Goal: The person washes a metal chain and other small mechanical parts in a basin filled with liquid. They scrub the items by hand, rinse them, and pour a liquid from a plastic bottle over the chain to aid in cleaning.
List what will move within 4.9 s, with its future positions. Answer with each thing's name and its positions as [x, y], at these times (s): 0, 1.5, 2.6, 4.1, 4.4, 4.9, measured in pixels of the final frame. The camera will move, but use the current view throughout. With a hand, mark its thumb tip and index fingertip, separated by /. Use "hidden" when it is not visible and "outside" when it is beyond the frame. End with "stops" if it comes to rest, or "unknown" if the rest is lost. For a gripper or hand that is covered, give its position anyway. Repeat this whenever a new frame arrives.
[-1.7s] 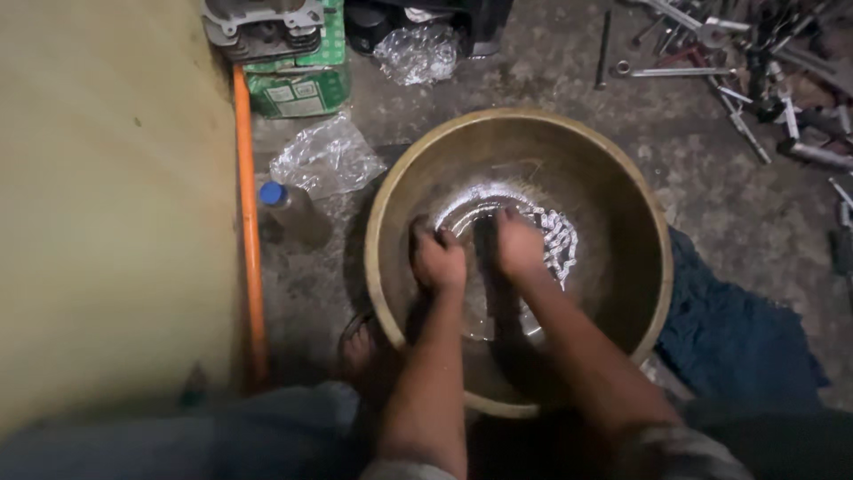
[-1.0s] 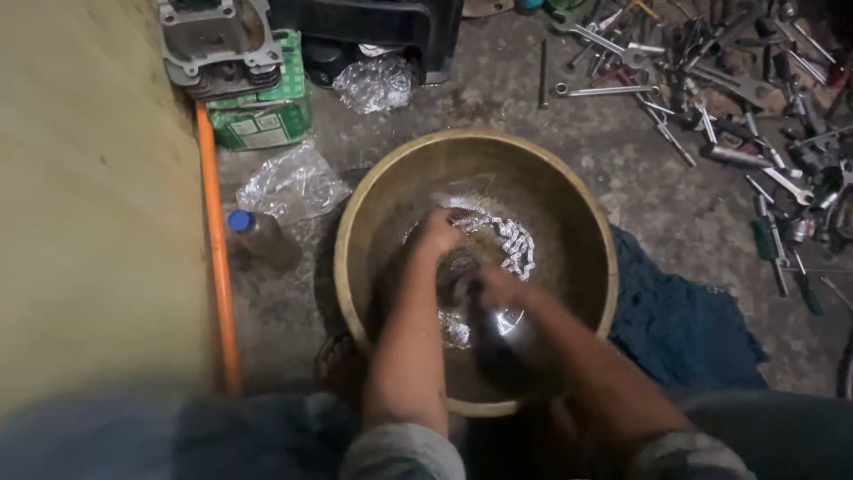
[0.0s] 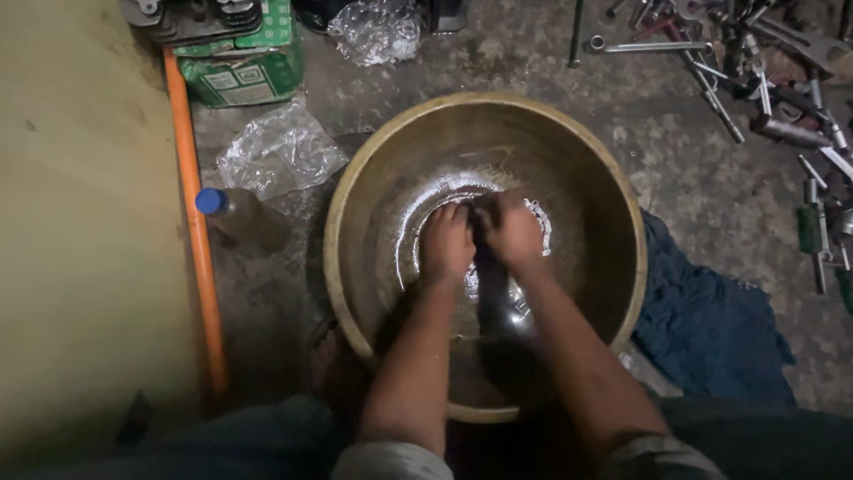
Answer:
metal roller chain: [477, 216] [476, 220] [482, 214] [512, 215] [443, 214] [495, 205]
small dark scrubbing rag: [488, 211] [490, 215] [498, 219] [446, 230] [463, 206] [466, 215]
left hand: [468, 229]/[465, 210] [468, 226]/[461, 221] [453, 243]/[437, 236] [442, 247]/[430, 232] stops
right hand: [488, 217]/[498, 200] [484, 215]/[499, 209] [505, 219]/[511, 210] [475, 225]/[474, 215] [459, 213]/[469, 203] [462, 232]/[469, 219]

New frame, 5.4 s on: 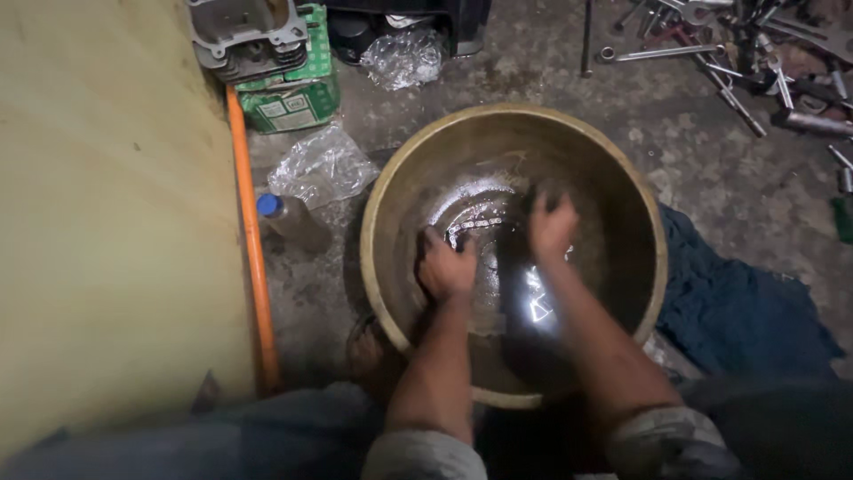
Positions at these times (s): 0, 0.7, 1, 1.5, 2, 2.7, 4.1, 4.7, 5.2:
metal roller chain: [482, 224] [491, 206] [496, 206] [498, 198] [515, 210] [513, 205] [519, 205] [499, 218] [510, 217]
small dark scrubbing rag: [540, 199] [508, 228] [479, 226] [471, 235] [462, 232] [479, 218] [472, 237] [498, 247] [478, 235]
left hand: [468, 238]/[428, 230] [467, 250]/[448, 228] [471, 254]/[448, 236] [464, 258]/[446, 243] [463, 262]/[446, 244] [465, 263]/[446, 245] [465, 261]/[445, 242] [468, 260]/[454, 246] [454, 250]/[441, 238]
right hand: [540, 191]/[550, 191] [506, 229]/[519, 221] [495, 228]/[493, 217] [484, 238]/[476, 222] [472, 238]/[476, 218] [490, 223]/[503, 219] [502, 225]/[507, 219] [506, 252]/[509, 232] [488, 245]/[480, 229]

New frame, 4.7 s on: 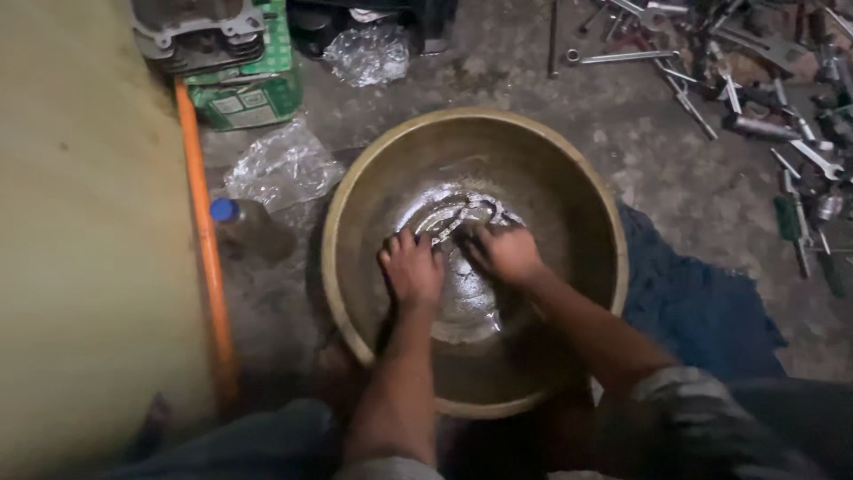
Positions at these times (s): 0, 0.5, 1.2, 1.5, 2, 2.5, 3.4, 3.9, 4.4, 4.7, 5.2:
metal roller chain: [469, 211] [480, 209] [455, 225] [512, 221] [515, 221] [515, 222] [513, 224] [521, 224] [518, 221] [465, 227] [460, 226]
small dark scrubbing rag: [469, 240] [448, 229] [491, 202] [449, 224] [438, 218] [436, 226] [453, 227] [462, 222] [457, 221] [528, 198] [487, 201]
left hand: [439, 255]/[424, 241] [424, 245]/[410, 233] [438, 249]/[410, 237] [438, 249]/[411, 233] [435, 257]/[411, 234] [438, 257]/[410, 239] [438, 252]/[415, 244] [435, 246]/[414, 238] [437, 248]/[417, 239] [432, 251]/[411, 244] [454, 248]/[445, 224]
right hand: [477, 244]/[479, 224] [459, 238]/[450, 222] [488, 203]/[498, 196] [463, 231]/[467, 225] [463, 225]/[465, 224] [463, 231]/[463, 223] [475, 235]/[478, 234] [474, 229]/[481, 224] [460, 224]/[475, 218] [520, 193]/[534, 194] [479, 201]/[485, 197]

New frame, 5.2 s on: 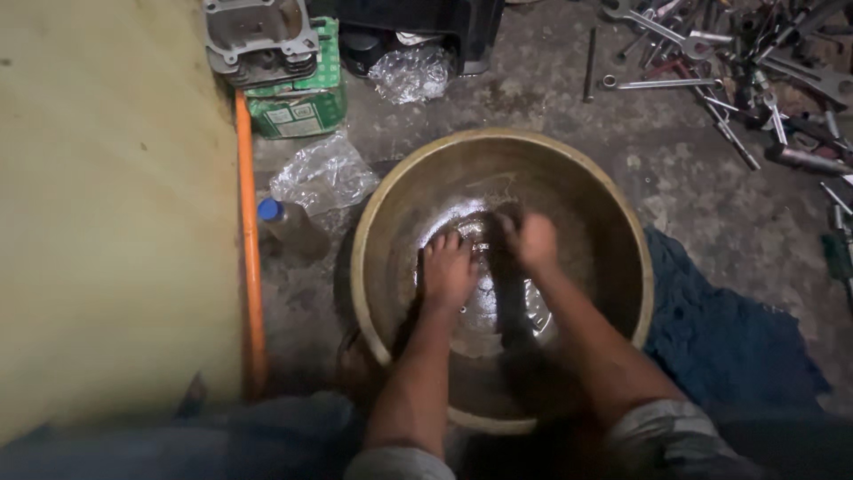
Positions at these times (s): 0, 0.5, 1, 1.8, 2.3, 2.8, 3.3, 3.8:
metal roller chain: [480, 243] [464, 237] [487, 213] [472, 244] [470, 241] [457, 241] [464, 222] [492, 215]
small dark scrubbing rag: [508, 220] [507, 223] [472, 244] [506, 212] [513, 210] [496, 218] [464, 239] [458, 230]
left hand: [473, 263]/[466, 240] [450, 250]/[437, 229] [446, 249]/[431, 242] [458, 272]/[448, 258] [453, 268]/[437, 258] [440, 276]/[416, 261] [448, 263]/[435, 245] [446, 262]/[432, 239]
right hand: [500, 220]/[506, 215] [506, 237]/[502, 220] [477, 255]/[469, 236] [508, 226]/[514, 196] [522, 223]/[528, 196] [506, 231]/[509, 201] [479, 264]/[472, 230] [474, 237]/[472, 223]

